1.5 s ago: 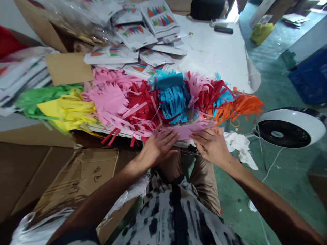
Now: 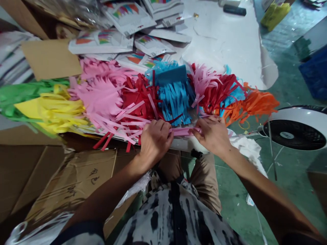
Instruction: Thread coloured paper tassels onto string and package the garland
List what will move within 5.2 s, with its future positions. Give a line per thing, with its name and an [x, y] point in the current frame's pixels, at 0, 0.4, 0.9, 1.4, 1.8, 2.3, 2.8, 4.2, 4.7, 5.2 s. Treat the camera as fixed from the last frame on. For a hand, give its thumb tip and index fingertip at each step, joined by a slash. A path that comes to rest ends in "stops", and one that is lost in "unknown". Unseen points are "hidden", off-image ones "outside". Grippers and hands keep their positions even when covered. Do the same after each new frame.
pink fringed paper tassel: [181, 131] [192, 131] [183, 133] [186, 131] [185, 131] [185, 131] [182, 130] [184, 129] [186, 128] [183, 147]
left hand: [172, 130]/[170, 129] [176, 137]/[185, 135] [168, 144]/[177, 140] [180, 137]/[180, 136] [181, 136]/[179, 135] [180, 136]/[177, 137] [172, 131]/[167, 132] [179, 129]/[174, 129] [178, 130]/[179, 130] [177, 155]/[182, 149]
right hand: [192, 128]/[197, 128] [213, 136]/[204, 135] [195, 142]/[189, 137] [192, 136]/[190, 136] [188, 135]/[188, 134] [190, 134]/[190, 133] [195, 128]/[199, 132] [191, 129]/[192, 129] [198, 129]/[194, 127] [187, 155]/[185, 150]

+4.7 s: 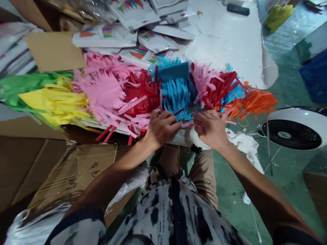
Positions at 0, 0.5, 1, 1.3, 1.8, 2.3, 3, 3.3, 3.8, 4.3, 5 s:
pink fringed paper tassel: [187, 124] [184, 141] [185, 149] [191, 150] [182, 156] [177, 153] [157, 136] [150, 128] [152, 120] [153, 124] [155, 136]
left hand: [179, 125]/[180, 126] [177, 149]/[182, 144] [181, 156]/[186, 152] [192, 156]/[193, 154] [191, 157]/[184, 156] [181, 134]/[177, 133] [170, 117]/[165, 118] [154, 102]/[150, 102] [157, 96]/[157, 99] [159, 99]/[158, 104] [163, 117]/[163, 119]
right hand: [199, 125]/[195, 123] [188, 150]/[185, 145] [192, 145]/[189, 149] [202, 142]/[197, 147] [195, 144]/[188, 151] [178, 135]/[172, 118] [163, 107]/[165, 112] [162, 78]/[162, 84] [198, 62]/[196, 62] [201, 55]/[199, 56] [163, 112]/[166, 111]

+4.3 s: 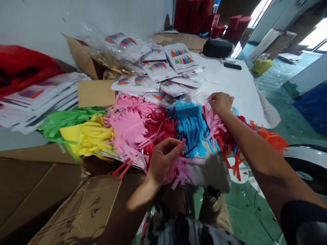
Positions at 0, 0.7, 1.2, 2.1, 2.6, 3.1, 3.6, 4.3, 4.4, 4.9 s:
pink fringed paper tassel: [179, 168] [183, 184] [183, 188] [190, 187] [191, 184] [194, 183] [205, 178] [214, 120] [213, 118] [205, 127]
yellow fringed paper tassel: [84, 135] [84, 135] [84, 135] [84, 135] [84, 135] [84, 135] [84, 135] [84, 135] [84, 135] [98, 135]
left hand: [186, 145]/[182, 147] [190, 163]/[188, 163] [193, 172]/[192, 172] [202, 174]/[200, 173] [204, 174]/[201, 170] [208, 175]/[203, 168] [206, 178]/[206, 178] [128, 158]/[130, 161] [104, 152]/[105, 153] [73, 140]/[70, 140]
right hand: [211, 100]/[209, 99] [192, 159]/[192, 157] [195, 167]/[196, 166] [203, 174]/[202, 170] [204, 173]/[204, 168] [209, 168]/[208, 166] [210, 177]/[202, 168] [208, 141]/[203, 134] [203, 140]/[202, 136] [115, 146]/[115, 143]

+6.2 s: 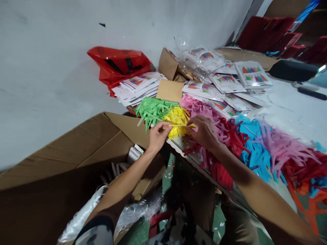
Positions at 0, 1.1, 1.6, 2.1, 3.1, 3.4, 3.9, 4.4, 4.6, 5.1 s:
yellow fringed paper tassel: [178, 124] [177, 126] [240, 94] outside outside outside outside [273, 207] [269, 204] [270, 202]
left hand: [173, 126]/[171, 125] [171, 126]/[171, 128] [172, 123]/[172, 125] [170, 132]/[175, 120] outside outside outside [275, 206]/[272, 207] stops
right hand: [187, 126]/[186, 125] [185, 125]/[186, 127] [276, 82]/[278, 88] outside outside outside outside [299, 220]/[285, 211] [287, 213]/[278, 206] [285, 210]/[277, 204]

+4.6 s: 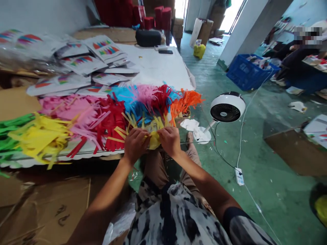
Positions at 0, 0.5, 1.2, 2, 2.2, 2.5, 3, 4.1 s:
yellow fringed paper tassel: [154, 136] [153, 134] [144, 100] [149, 127] [150, 130] [154, 135] [146, 136] [149, 135]
left hand: [150, 136]/[149, 137] [149, 136]/[148, 137] [129, 96]/[128, 95] [151, 150]/[154, 135] [151, 149]/[153, 137] [149, 149]/[152, 140] [132, 151]/[120, 131] [139, 135]/[136, 139]
right hand: [159, 133]/[156, 133] [158, 133]/[155, 133] [157, 87]/[153, 89] [158, 137]/[155, 139] [157, 143]/[155, 134] [166, 122]/[168, 108] [157, 145]/[155, 132] [158, 130]/[164, 133]

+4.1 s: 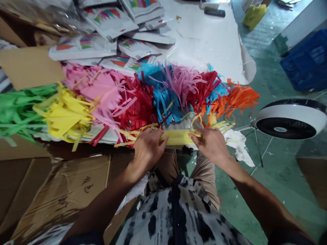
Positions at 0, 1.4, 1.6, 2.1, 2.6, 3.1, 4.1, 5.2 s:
yellow fringed paper tassel: [178, 137] [181, 136] [181, 134] [178, 134] [177, 133] [180, 132] [180, 131] [179, 135]
left hand: [166, 136]/[162, 139] [174, 143]/[177, 142] [169, 141]/[171, 140] [166, 135]/[164, 137] [164, 131]/[160, 135] [173, 138]/[179, 136] [174, 136]/[174, 135] [173, 140]/[175, 138]
right hand: [191, 134]/[196, 138] [190, 141]/[189, 139] [191, 139]/[189, 138] [191, 134]/[193, 135] [189, 131]/[193, 130] [189, 135]/[183, 130] [187, 133]/[186, 133] [188, 137]/[187, 140]

